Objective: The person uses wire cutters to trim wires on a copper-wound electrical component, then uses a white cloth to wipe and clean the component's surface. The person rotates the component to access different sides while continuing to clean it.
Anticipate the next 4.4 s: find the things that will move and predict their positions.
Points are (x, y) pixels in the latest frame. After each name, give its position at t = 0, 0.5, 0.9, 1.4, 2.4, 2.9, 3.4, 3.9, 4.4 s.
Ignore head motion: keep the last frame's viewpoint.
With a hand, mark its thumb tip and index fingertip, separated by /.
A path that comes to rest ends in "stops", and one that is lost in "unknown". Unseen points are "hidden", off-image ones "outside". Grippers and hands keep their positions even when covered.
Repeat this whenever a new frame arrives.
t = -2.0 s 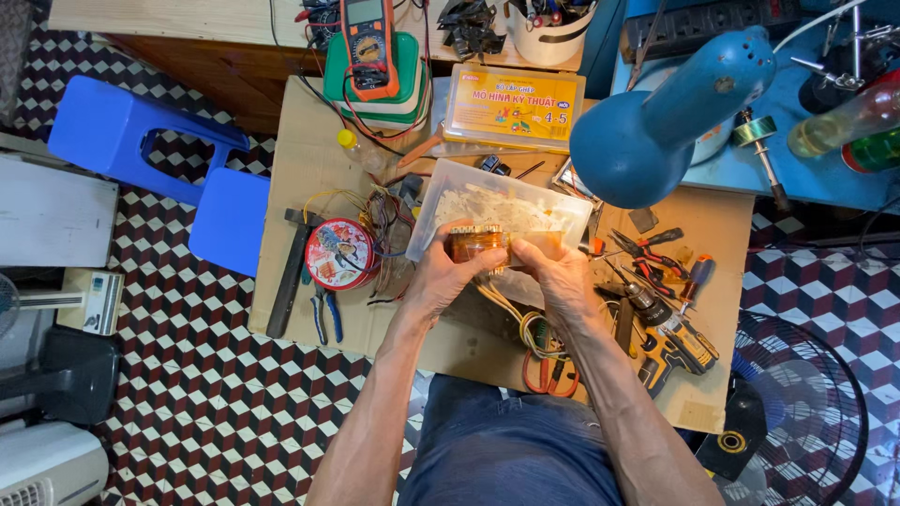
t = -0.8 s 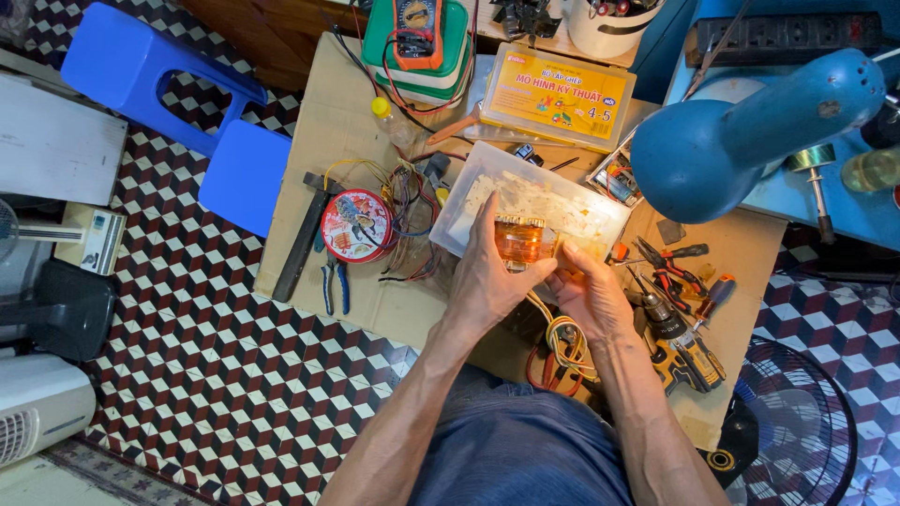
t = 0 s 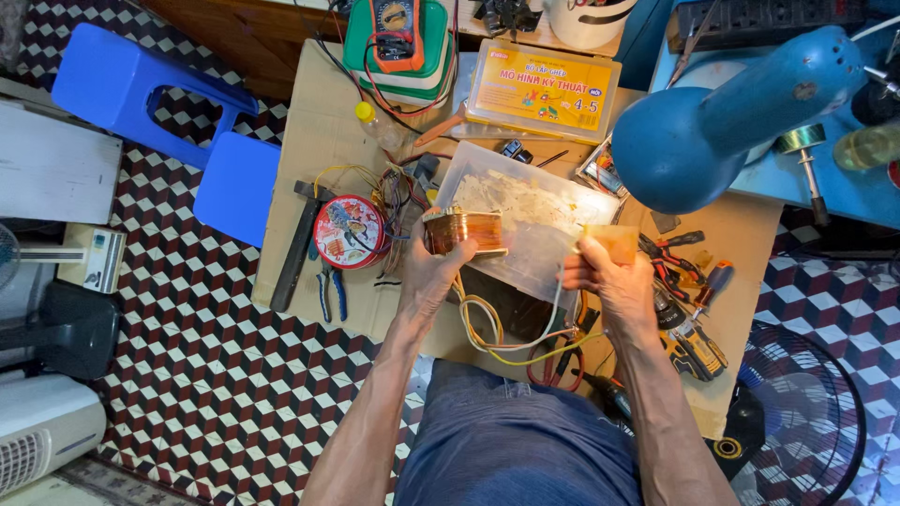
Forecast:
copper-wound transformer coil: (465, 233) (511, 228) (508, 228) (506, 234) (514, 239) (510, 239) (512, 238) (511, 238) (519, 242)
left hand: (474, 242)/(442, 207) (541, 250)/(482, 183) (517, 259)/(482, 187) (526, 260)/(485, 193) (533, 275)/(499, 200) (537, 266)/(495, 200) stops
right hand: (588, 245)/(582, 244) (559, 253)/(561, 250) (504, 251)/(527, 243) (521, 250)/(532, 256) (548, 246)/(549, 243) (526, 245)/(536, 240) (523, 247)/(533, 246) (529, 252)/(542, 243) (534, 248)/(545, 249)

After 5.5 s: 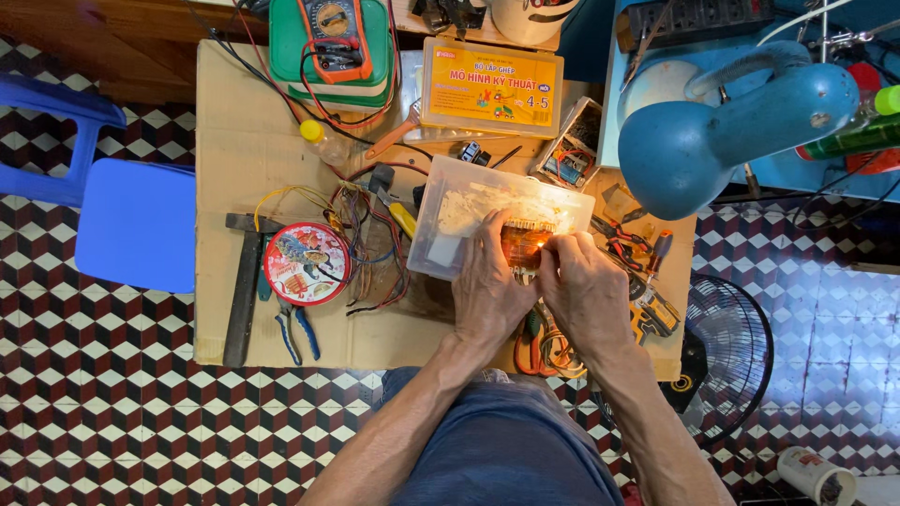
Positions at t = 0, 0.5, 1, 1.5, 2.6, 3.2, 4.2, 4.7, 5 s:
copper-wound transformer coil: (526, 246) (526, 246) (527, 245) (529, 244) (527, 245) (528, 244) (533, 243) (569, 221) (570, 217)
left hand: (546, 264)/(506, 208) (553, 270)/(505, 209) (547, 266)/(508, 211) (546, 265)/(508, 208) (550, 267)/(506, 209) (542, 261)/(508, 209) (552, 275)/(514, 202) (563, 255)/(559, 168) (565, 253)/(564, 166)
right hand: (543, 254)/(551, 250) (548, 252)/(556, 248) (543, 256)/(552, 253) (546, 254)/(555, 254) (543, 255)/(553, 256) (548, 248)/(555, 249) (564, 260)/(564, 240) (592, 228)/(584, 218) (592, 219)/(584, 218)

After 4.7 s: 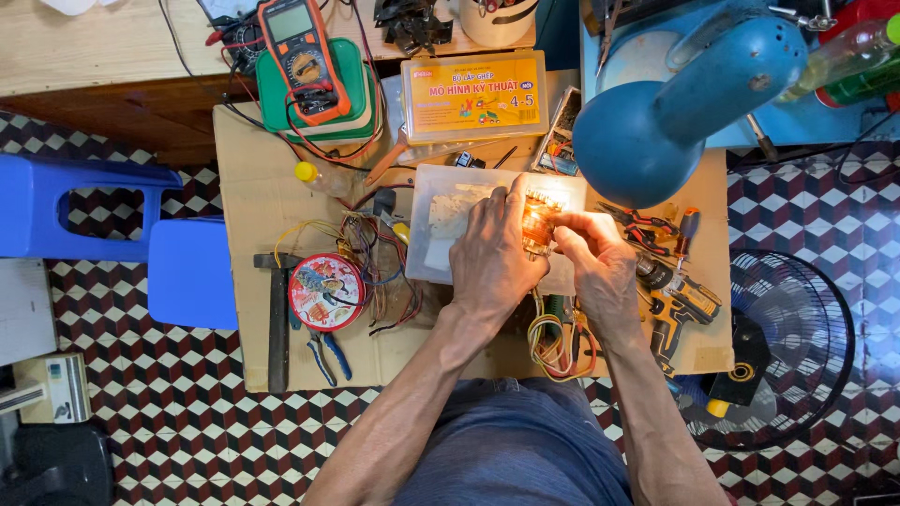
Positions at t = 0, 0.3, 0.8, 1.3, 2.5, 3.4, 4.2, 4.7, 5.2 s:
copper-wound transformer coil: (540, 225) (542, 220) (543, 219) (546, 237) (524, 253) (528, 266) (529, 261) (516, 243) (519, 253)
left hand: (542, 259)/(518, 174) (544, 257)/(524, 172) (549, 255)/(520, 172) (554, 262)/(527, 195) (520, 282)/(508, 266) (522, 305)/(510, 279) (528, 297)/(509, 279) (509, 274)/(498, 268) (514, 268)/(499, 286)
right hand: (563, 229)/(556, 219) (564, 220)/(560, 219) (574, 222)/(566, 225) (577, 237)/(590, 231) (530, 266)/(532, 233) (539, 280)/(543, 256) (535, 273)/(540, 256) (532, 266)/(540, 260) (533, 264)/(539, 258)

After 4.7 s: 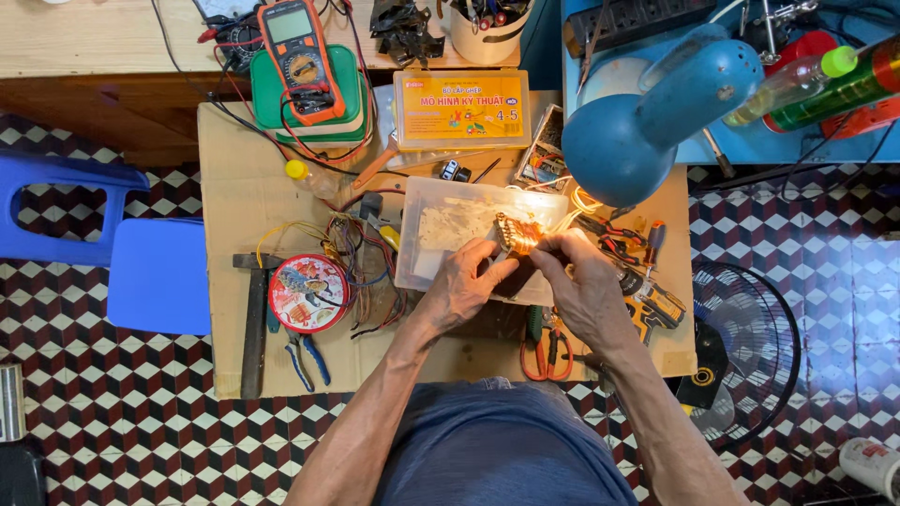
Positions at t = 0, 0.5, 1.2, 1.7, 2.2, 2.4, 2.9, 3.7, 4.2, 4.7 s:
copper-wound transformer coil: (519, 236) (520, 246) (514, 263) (514, 265) (515, 265) (516, 265) (514, 267) (511, 263) (519, 244) (520, 243)
left hand: (512, 266)/(501, 261) (515, 262)/(500, 281) (505, 264)/(496, 276) (506, 265)/(510, 262) (509, 263)/(484, 225) (513, 252)/(500, 227) (521, 247)/(519, 237) (509, 248)/(516, 234) (524, 226)/(525, 210) (522, 230)/(525, 218)
right hand: (536, 256)/(542, 252) (536, 255)/(541, 250) (520, 249)/(524, 235) (521, 243)/(527, 238) (531, 246)/(529, 226) (530, 247)/(531, 235) (517, 275)/(536, 247) (509, 265)/(506, 244) (520, 241)/(511, 227) (516, 248)/(510, 234)

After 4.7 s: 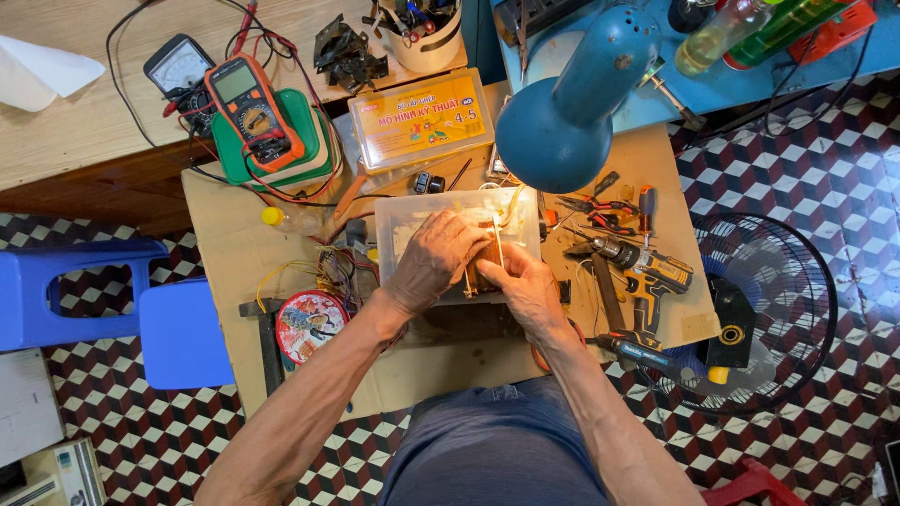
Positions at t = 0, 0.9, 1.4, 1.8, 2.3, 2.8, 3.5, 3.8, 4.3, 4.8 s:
copper-wound transformer coil: (484, 260) (482, 245) (483, 261) (486, 263) (493, 263) (505, 264) (493, 247) (484, 262) (492, 256) (492, 266)
strip of amber insulating tape: hidden hidden hidden hidden (483, 281) (500, 313) (550, 341) hidden hidden hidden
left hand: (480, 247)/(480, 236) (487, 273)/(488, 256) (454, 207)/(456, 195) (467, 253)/(481, 259) (475, 238)/(496, 245) (482, 237)/(502, 242) (465, 222)/(484, 224) (455, 243)/(484, 241) (444, 238)/(467, 251) (407, 271)/(405, 261)
right hand: (482, 264)/(477, 250) (487, 262)/(484, 242) (486, 266)/(486, 254) (483, 274)/(483, 262) (487, 291)/(485, 283) (507, 333)/(501, 321) (566, 352)/(564, 334) (569, 287)/(578, 271) (538, 239)/(551, 229) (517, 251)/(524, 213)

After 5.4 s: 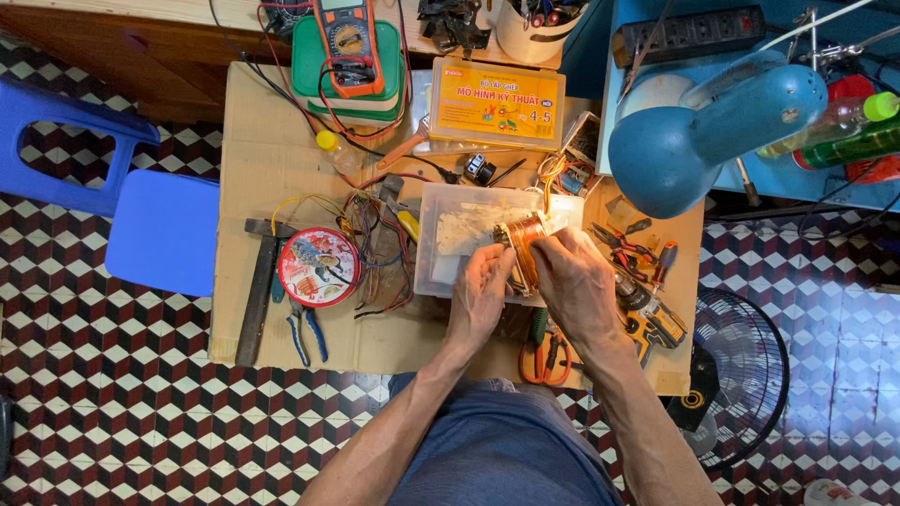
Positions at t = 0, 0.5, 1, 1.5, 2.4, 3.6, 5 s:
copper-wound transformer coil: (525, 253) (524, 250) (526, 253) (528, 256) (538, 255) (501, 245) (534, 249)
left hand: (511, 252)/(507, 251) (524, 267)/(524, 263) (521, 259)/(519, 269) (520, 261)/(518, 275) (546, 281)/(539, 282) (462, 229)/(480, 240) (537, 242)/(530, 236)
right hand: (529, 251)/(533, 238) (524, 253)/(525, 237) (537, 248)/(538, 242) (562, 282)/(558, 275) (620, 337)/(609, 334) (692, 323)/(686, 324) (690, 325)/(688, 323)

